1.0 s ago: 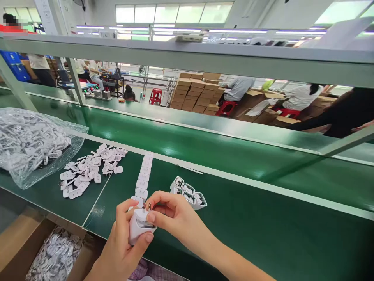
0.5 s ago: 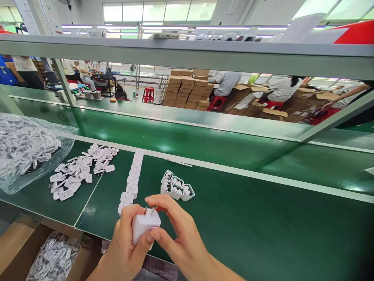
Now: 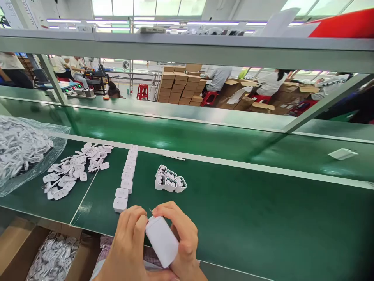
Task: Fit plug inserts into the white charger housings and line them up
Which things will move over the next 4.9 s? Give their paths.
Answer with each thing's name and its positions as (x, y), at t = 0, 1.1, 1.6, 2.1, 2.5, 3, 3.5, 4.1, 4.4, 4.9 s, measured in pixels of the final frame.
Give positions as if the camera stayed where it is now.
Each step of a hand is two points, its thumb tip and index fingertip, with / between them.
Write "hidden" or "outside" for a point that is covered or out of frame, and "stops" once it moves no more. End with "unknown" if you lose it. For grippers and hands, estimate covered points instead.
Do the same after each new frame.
white charger housing: (162, 241) (116, 224) (121, 213) (129, 198) stops
white charger housing: (160, 182) (160, 182) (160, 182) (160, 182) (160, 182) (136, 231) (61, 244) (131, 211) (153, 211) (155, 209)
white plug insert: (153, 221) (116, 220) (120, 211) (129, 195) stops
white plug insert: hidden hidden hidden hidden hidden hidden (74, 175) (129, 200) (156, 195) (157, 198)
row of white chargers: (127, 177) (127, 177) (126, 175) (132, 164) stops
left hand: (176, 266)/(151, 217) (109, 237)/(110, 205) (120, 215)/(119, 187) (129, 203)/(126, 176) (127, 209)/(117, 179) (132, 259)/(137, 222) (61, 241)/(75, 228) (139, 210)/(133, 196) (161, 209)/(147, 193) (160, 207)/(152, 195)
right hand: (192, 243)/(154, 220) (124, 227)/(116, 225) (127, 216)/(122, 215) (152, 194)/(147, 189) (166, 181)/(162, 183) (141, 230)/(145, 240) (74, 183)/(73, 180) (126, 190)/(127, 194) (149, 183)/(150, 195) (155, 187)/(158, 180)

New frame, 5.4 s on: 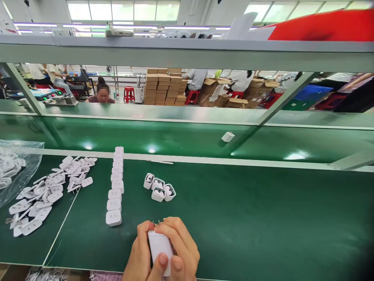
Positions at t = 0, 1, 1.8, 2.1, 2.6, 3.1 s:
white charger housing: (161, 250) (114, 237) (112, 228) stops
white charger housing: (149, 181) (148, 182) (103, 221) (72, 247) (93, 251) (127, 271)
white plug insert: (158, 230) (114, 235) (112, 226) stops
white plug insert: (87, 182) (87, 182) (87, 182) (83, 195) (81, 240) (121, 252)
left hand: (160, 250)/(156, 232) (108, 242)/(110, 236) unknown
right hand: (175, 260)/(153, 238) (147, 182)/(143, 174) (71, 205)/(67, 197) (85, 196)/(79, 198) (81, 243)/(68, 249) outside/(115, 260)

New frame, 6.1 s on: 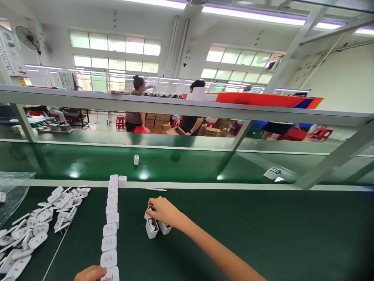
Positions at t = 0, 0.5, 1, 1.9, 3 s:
white charger housing: (150, 212) hidden hidden outside (115, 279)
white plug insert: hidden hidden (62, 215) (112, 249) (123, 254)
right hand: (148, 210)/(149, 208) outside/(61, 265) (62, 222)/(63, 220) (114, 242)/(105, 245) outside/(114, 266)

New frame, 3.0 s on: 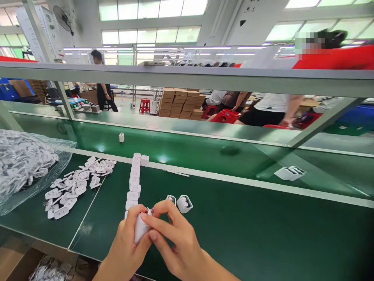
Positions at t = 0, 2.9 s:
white charger housing: (143, 226) (150, 225)
left hand: (150, 225)/(145, 213) (147, 219)/(146, 228)
right hand: (155, 233)/(141, 217) (159, 211)/(141, 206)

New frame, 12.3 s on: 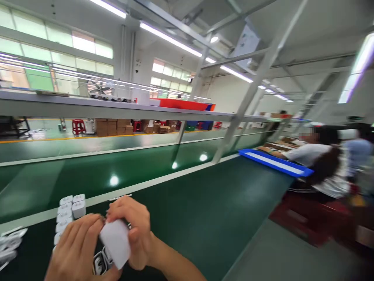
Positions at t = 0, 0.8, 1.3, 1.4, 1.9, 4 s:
white charger housing: (116, 242) (103, 251) (106, 253) (106, 252) (92, 223) hidden
white plug insert: (107, 223) (99, 229) (98, 229) (97, 229) (90, 209) hidden
left hand: (112, 250)/(107, 227) (103, 249)/(99, 227) (98, 254)/(97, 248) (99, 255)/(97, 250) (86, 230)/(87, 215) (38, 207)/(41, 208)
right hand: (129, 239)/(104, 229) (114, 250)/(102, 234) (115, 244)/(96, 234) (117, 238)/(95, 236) (92, 218)/(89, 212) unknown

